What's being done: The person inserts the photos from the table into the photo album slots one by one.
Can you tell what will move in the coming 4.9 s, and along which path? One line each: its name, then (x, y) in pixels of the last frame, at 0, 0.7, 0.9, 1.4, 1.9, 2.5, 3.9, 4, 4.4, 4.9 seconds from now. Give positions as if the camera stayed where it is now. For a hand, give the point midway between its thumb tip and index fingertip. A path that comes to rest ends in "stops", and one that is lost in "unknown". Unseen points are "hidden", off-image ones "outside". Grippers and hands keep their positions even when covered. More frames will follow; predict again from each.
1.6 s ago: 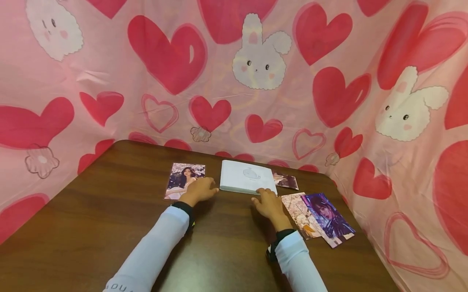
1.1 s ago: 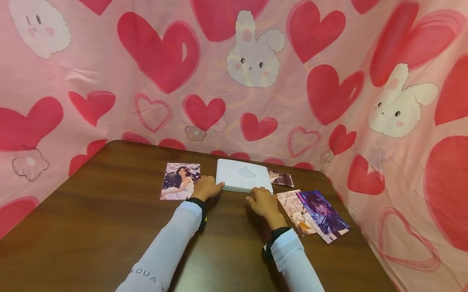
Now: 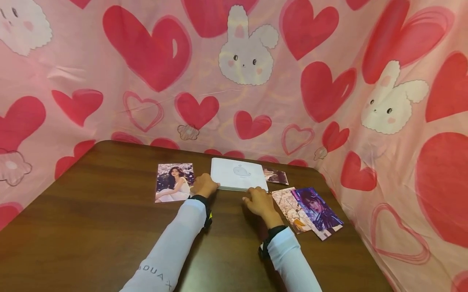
white photo album with whale cover: (239, 174) (240, 174) (240, 176) (240, 175) (235, 172) (230, 180) (228, 216) stops
left hand: (211, 183) (216, 178) (217, 182) (217, 181) (210, 178) (203, 185) (193, 229) (193, 229) (191, 226) (192, 220)
right hand: (242, 197) (242, 199) (242, 199) (242, 197) (242, 198) (254, 205) (260, 218) (259, 220) (257, 222) (256, 224)

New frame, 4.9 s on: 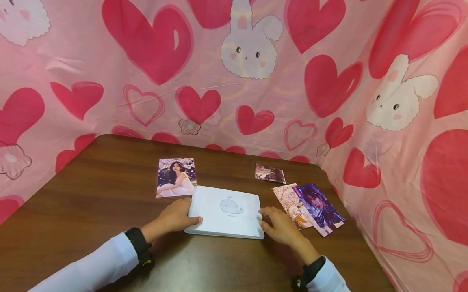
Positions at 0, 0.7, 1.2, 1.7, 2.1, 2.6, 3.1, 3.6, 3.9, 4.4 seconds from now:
left hand: (193, 215) (205, 234) (204, 234) (209, 229) (209, 229) (218, 229) (228, 217) (230, 203) (228, 193) (226, 190)
right hand: (257, 220) (265, 235) (266, 240) stops

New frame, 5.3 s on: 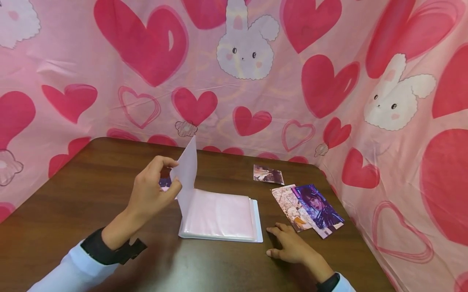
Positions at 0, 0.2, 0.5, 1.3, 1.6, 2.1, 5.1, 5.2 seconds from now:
white photo album with whale cover: (215, 213) (214, 213) (212, 213) (210, 213) (207, 212) (205, 213) hidden (202, 214)
left hand: (170, 173) (158, 172) (150, 169) (132, 172) (120, 180) (107, 189) unknown

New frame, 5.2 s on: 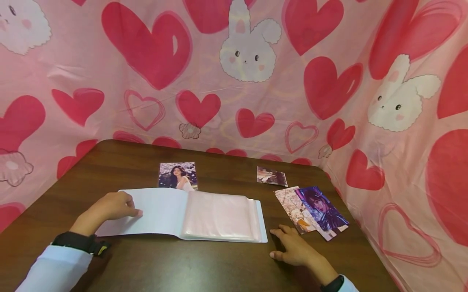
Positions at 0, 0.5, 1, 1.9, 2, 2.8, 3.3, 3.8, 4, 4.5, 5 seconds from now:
photo of woman in white dress: (178, 179) (178, 179) (178, 179) (177, 180) (177, 180) (175, 180) (169, 179) (168, 179) (168, 179) (169, 177) (171, 165)
left hand: (132, 214) (142, 208) (156, 196) (158, 181) (159, 181) (154, 182) (149, 180) (149, 180) (148, 179) (146, 179) (150, 165)

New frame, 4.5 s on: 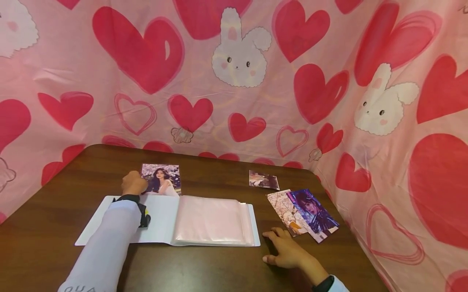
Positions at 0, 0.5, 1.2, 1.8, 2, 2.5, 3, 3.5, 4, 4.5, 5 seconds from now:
photo of woman in white dress: (161, 182) (164, 169) (160, 160) (152, 151) (150, 152) (149, 159) (150, 170) (148, 181) (145, 188) (148, 195) (151, 198)
left hand: (137, 184) (141, 170) (137, 164) (138, 161) (137, 161) (136, 167) (137, 177) (133, 189) (130, 196) (132, 201) (122, 198)

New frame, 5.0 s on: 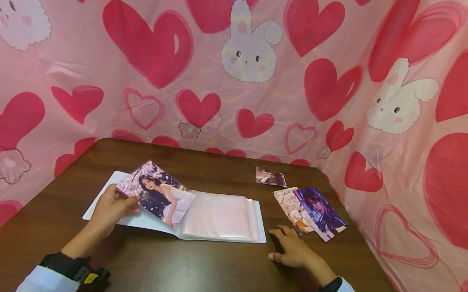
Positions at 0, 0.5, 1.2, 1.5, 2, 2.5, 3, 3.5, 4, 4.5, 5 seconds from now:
photo of woman in white dress: (158, 193) (161, 199) (160, 199) (159, 199) (162, 202) (167, 203) (172, 207) (182, 209) (190, 211) (194, 212) (199, 212)
left hand: (130, 192) (125, 194) (124, 200) (122, 201) (125, 201) (127, 201) (134, 204) (143, 207) (153, 209) (158, 211) (165, 211)
right hand: (266, 246) (266, 247) (247, 241) (244, 244) stops

